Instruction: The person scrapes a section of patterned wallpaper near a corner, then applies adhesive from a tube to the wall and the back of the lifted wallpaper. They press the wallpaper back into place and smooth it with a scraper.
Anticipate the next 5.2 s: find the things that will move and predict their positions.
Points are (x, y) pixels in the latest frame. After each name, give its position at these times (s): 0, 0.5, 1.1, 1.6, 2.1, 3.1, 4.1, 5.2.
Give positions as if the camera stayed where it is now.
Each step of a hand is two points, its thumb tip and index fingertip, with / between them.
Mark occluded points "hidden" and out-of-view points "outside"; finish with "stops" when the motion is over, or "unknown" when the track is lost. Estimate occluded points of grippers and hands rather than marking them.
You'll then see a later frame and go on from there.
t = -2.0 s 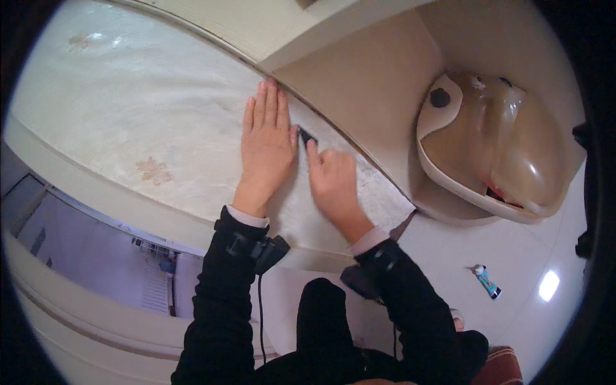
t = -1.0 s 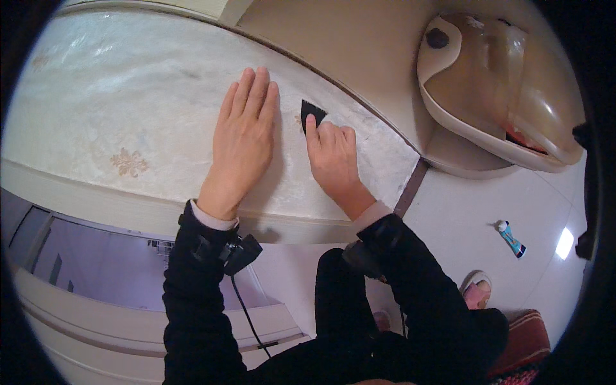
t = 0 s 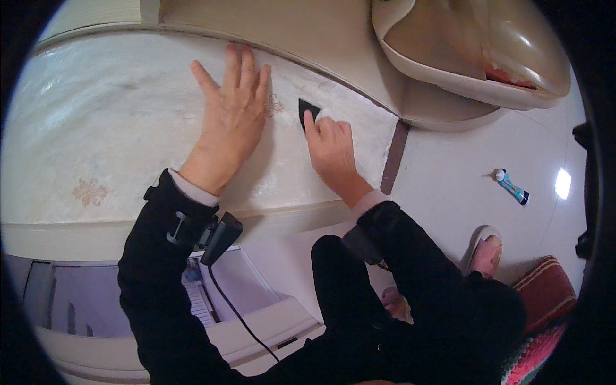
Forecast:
black plastic scraper: (308, 112) (311, 89) (325, 126) (327, 104) (343, 112) (338, 92) (336, 121) (328, 109)
left hand: (260, 109)/(268, 65) (288, 124)/(296, 84) (296, 125)/(301, 80) (296, 127)/(301, 81) (303, 130)/(306, 81) (311, 135)/(314, 84) (318, 132)/(322, 81) (318, 118)/(324, 79)
right hand: (316, 136)/(310, 116) (315, 114)/(313, 98) (336, 141)/(331, 122) (335, 125)/(333, 105) (344, 131)/(344, 112) (344, 120)/(339, 99) (345, 142)/(345, 121) (341, 134)/(340, 112)

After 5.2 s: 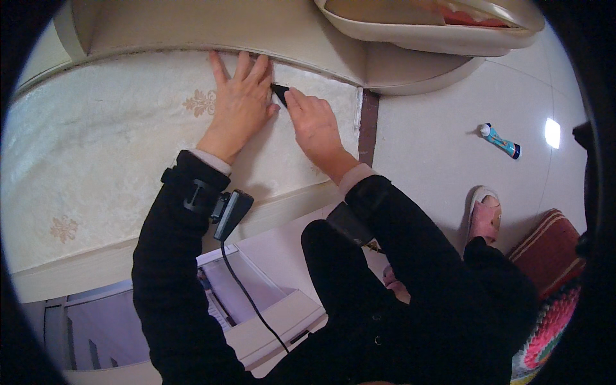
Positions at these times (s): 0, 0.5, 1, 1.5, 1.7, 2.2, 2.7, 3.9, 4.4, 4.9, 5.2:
black plastic scraper: (281, 93) (294, 106) (297, 86) (298, 80) (303, 77) (328, 93) (330, 97) (307, 84) (328, 83) (348, 111) (293, 129)
left hand: (272, 105)/(269, 64) (275, 99)/(272, 65) (275, 96)/(272, 67) (292, 105)/(280, 68) (296, 106)/(286, 75) (319, 105)/(298, 69) (319, 139)/(290, 102) (305, 129)/(298, 103) (330, 128)/(310, 94) (331, 128)/(323, 100) (303, 159)/(292, 134)
right hand: (299, 116)/(293, 94) (304, 126)/(303, 109) (308, 107)/(305, 86) (308, 102)/(305, 82) (314, 97)/(310, 78) (336, 106)/(334, 92) (339, 110)/(335, 97) (310, 106)/(311, 88) (337, 99)/(334, 82) (352, 128)/(349, 111) (304, 154)/(301, 131)

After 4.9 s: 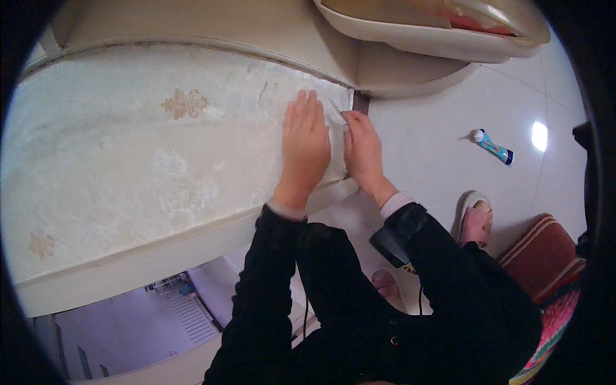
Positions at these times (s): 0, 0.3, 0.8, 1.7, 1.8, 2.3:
black plastic scraper: (340, 114) (282, 133) (289, 130) (291, 102) (292, 97) (298, 82)
left hand: (322, 131)/(314, 102) (293, 165)/(282, 138) (300, 156)/(280, 128) (313, 151)/(293, 124) (315, 148)/(295, 122) (325, 134)/(304, 109)
right hand: (344, 132)/(341, 113) (293, 159)/(291, 134) (293, 155)/(298, 130) (296, 129)/(298, 104) (298, 123)/(301, 98) (306, 108)/(305, 83)

